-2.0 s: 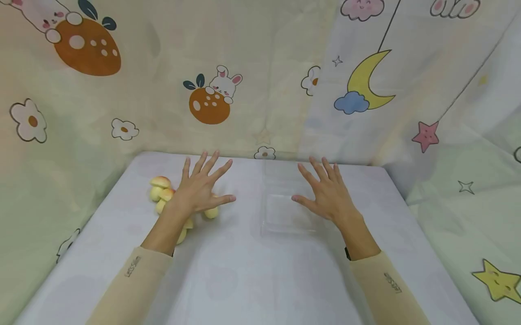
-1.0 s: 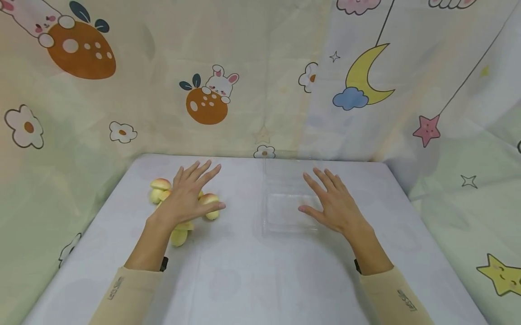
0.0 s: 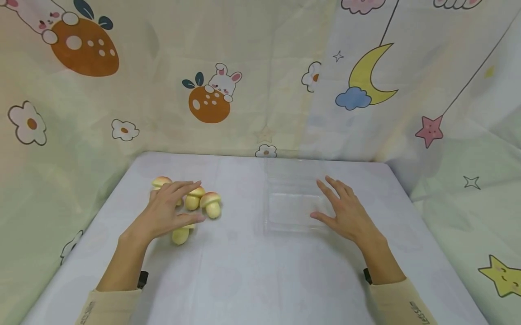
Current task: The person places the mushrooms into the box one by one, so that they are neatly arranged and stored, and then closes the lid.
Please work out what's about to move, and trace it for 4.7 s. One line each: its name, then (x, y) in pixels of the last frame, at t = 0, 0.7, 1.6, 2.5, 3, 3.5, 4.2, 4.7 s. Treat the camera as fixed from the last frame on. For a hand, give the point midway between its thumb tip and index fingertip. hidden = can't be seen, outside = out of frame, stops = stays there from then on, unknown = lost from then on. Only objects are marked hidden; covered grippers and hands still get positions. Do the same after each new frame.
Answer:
left hand: (202, 202) (192, 216) (186, 226) (186, 227) stops
right hand: (318, 199) (327, 200) (334, 204) (336, 207) (337, 209) stops

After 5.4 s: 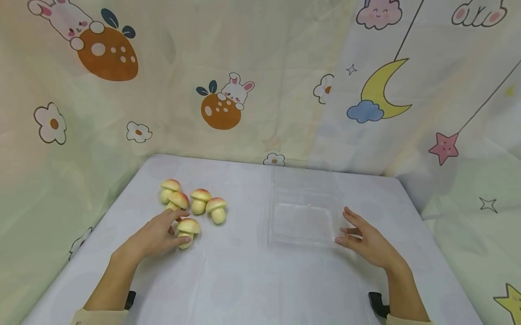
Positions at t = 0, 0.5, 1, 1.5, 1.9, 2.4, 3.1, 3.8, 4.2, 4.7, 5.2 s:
cream mushroom with red-tipped cap: (187, 231) (187, 229) (186, 227) (188, 225) (201, 219) (221, 214) (234, 214) (250, 211) (266, 205) (280, 198) (290, 194)
left hand: (190, 229) (191, 227) (191, 228) (193, 225) (205, 221) (225, 217) (238, 216) (255, 213) (271, 207) (286, 200) (296, 195)

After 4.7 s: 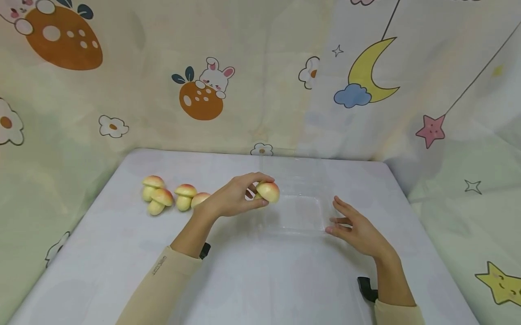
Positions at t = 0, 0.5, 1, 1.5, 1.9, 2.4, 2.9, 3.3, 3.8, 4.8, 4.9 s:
cream mushroom with red-tipped cap: (266, 192) (276, 187) (284, 187) (296, 191) (301, 193) (307, 191) (311, 192) (311, 192) (308, 197) stops
left hand: (272, 194) (283, 188) (290, 189) (302, 194) (307, 196) (314, 193) (318, 194) (317, 195) (315, 198) stops

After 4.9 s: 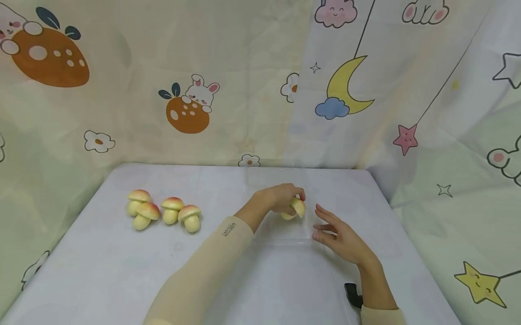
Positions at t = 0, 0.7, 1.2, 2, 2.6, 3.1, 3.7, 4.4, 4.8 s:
left hand: (301, 209) (302, 210) (293, 204) (268, 201) (245, 198) (221, 197) (184, 182) (153, 173) (144, 171)

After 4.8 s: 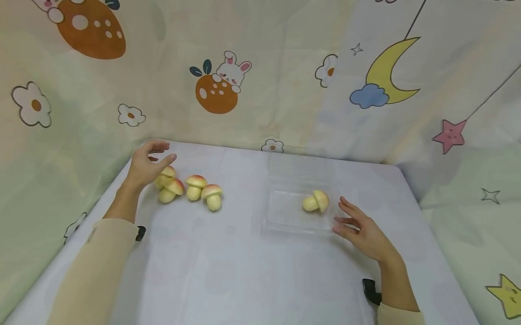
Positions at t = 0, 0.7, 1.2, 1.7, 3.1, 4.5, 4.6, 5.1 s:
cream mushroom with red-tipped cap: (165, 176) (165, 176) (165, 176) (166, 175) (157, 164) (198, 158) (201, 158) (224, 163)
left hand: (173, 150) (167, 156) (165, 161) (166, 169) (161, 159) (202, 152) (206, 152) (228, 157)

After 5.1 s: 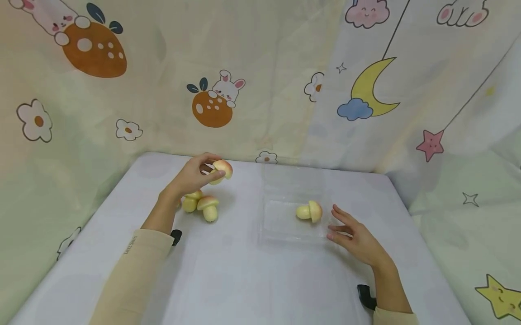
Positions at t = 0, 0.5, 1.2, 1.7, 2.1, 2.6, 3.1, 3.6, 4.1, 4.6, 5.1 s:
cream mushroom with red-tipped cap: (221, 172) (236, 179) (252, 182) (267, 183) (273, 185) (281, 189) (285, 197) (288, 200) stops
left hand: (223, 167) (240, 176) (256, 180) (270, 181) (277, 183) (285, 187) (291, 196) (294, 199) stops

